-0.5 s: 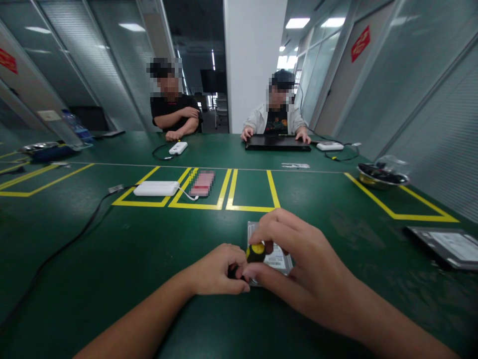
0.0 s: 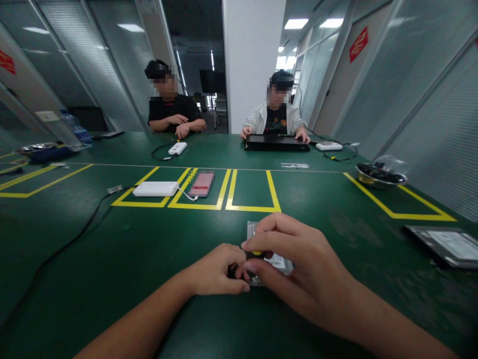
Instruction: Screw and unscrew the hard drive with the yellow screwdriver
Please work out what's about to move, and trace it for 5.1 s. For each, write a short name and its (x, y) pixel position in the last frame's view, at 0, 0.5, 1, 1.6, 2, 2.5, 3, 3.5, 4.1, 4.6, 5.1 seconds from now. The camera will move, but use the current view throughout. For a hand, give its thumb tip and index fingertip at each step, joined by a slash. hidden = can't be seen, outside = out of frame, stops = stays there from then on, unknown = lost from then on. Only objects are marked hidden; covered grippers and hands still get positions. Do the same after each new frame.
left hand: (249, 290)/(254, 275) (250, 288)/(250, 279) stops
right hand: (253, 265)/(245, 257) (256, 260)/(250, 246) (260, 259)/(252, 248) (263, 256)/(253, 240) (260, 257)/(256, 253) (262, 262)/(252, 245) (257, 267)/(252, 252) (254, 266)/(251, 257) (258, 262)/(251, 249) (259, 260)/(247, 246) (253, 264)/(248, 247)

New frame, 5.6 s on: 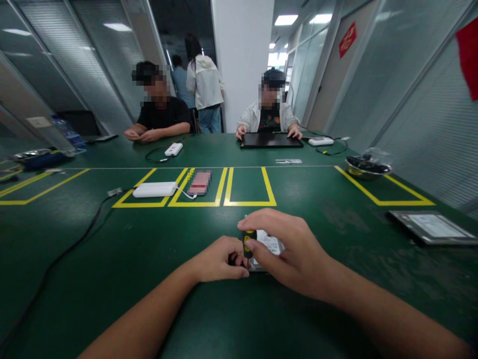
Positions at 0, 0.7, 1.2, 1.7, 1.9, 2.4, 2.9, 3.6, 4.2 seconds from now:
yellow and black screwdriver: (249, 243) (247, 242) (253, 241) (257, 239) (254, 236) (296, 200) (307, 214) (308, 222) (310, 220)
right hand: (254, 245)/(240, 231) (253, 243)/(235, 231) (247, 249)/(249, 238) (251, 246)/(234, 219) (247, 249)/(240, 221) (286, 202)/(287, 195) (303, 216)/(308, 216) (311, 230)/(314, 227) (315, 226)/(317, 225)

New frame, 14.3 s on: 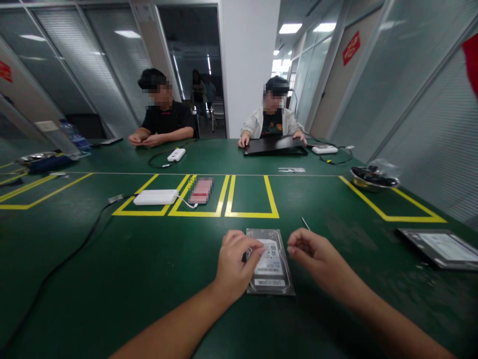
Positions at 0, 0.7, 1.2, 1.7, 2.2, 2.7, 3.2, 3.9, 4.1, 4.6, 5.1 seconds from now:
left hand: (261, 248)/(262, 247) (275, 258)/(276, 258) (261, 251)/(263, 255) (259, 240)/(261, 241) (268, 240)/(271, 241) (277, 229)/(278, 231) (275, 233)/(279, 234) (274, 229)/(277, 229) (274, 226)/(276, 229) (275, 229)/(276, 234) (276, 229)/(276, 233)
right hand: (288, 247)/(292, 249) (273, 253)/(280, 253) (285, 259)/(279, 263) (273, 289)/(267, 256) (273, 297)/(267, 258) (272, 299)/(267, 259) (268, 304)/(264, 262) stops

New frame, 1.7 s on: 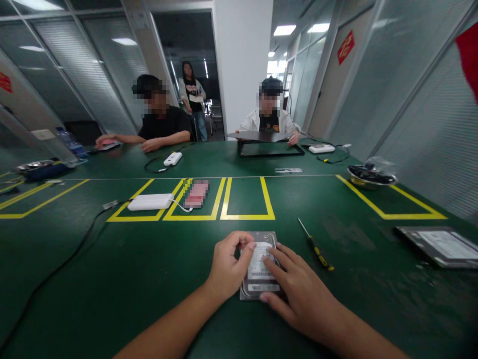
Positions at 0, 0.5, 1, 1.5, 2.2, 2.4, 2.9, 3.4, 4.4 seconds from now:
left hand: (251, 244)/(254, 245) (261, 243)/(264, 244) (271, 231)/(272, 234) (269, 236)/(273, 237) (268, 232)/(271, 232) (268, 229)/(271, 232) (269, 232)/(271, 236) stops
right hand: (267, 295)/(261, 260) (267, 302)/(261, 262) (266, 305)/(262, 262) (262, 310)/(259, 266) (258, 310)/(257, 266) (259, 309)/(257, 265) (262, 310)/(256, 266) (260, 309)/(256, 266) (261, 305)/(258, 265)

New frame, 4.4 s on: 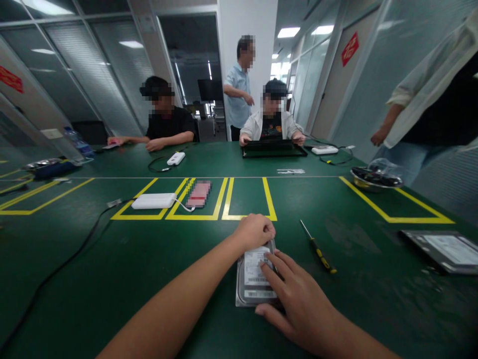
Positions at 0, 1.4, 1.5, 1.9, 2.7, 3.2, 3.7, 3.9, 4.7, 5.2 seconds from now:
yellow and black screwdriver: (320, 251) (319, 232) (323, 228) (314, 195) (286, 206) stops
left hand: (270, 233)/(273, 237) (270, 249)/(269, 247) (270, 248)/(269, 246) (269, 248)/(269, 243) (269, 248)/(270, 242) (269, 247)/(270, 242) (269, 248)/(269, 243) (269, 248)/(270, 243) (269, 248)/(270, 241) (268, 247)/(272, 240)
right hand: (262, 306)/(259, 266) (323, 233)/(321, 230) (321, 227)/(319, 223) (317, 186)/(314, 187) (282, 202)/(285, 201) (282, 203)/(286, 200) (282, 203)/(286, 200) (283, 202)/(286, 200) (284, 203)/(286, 201) (282, 203)/(283, 193)

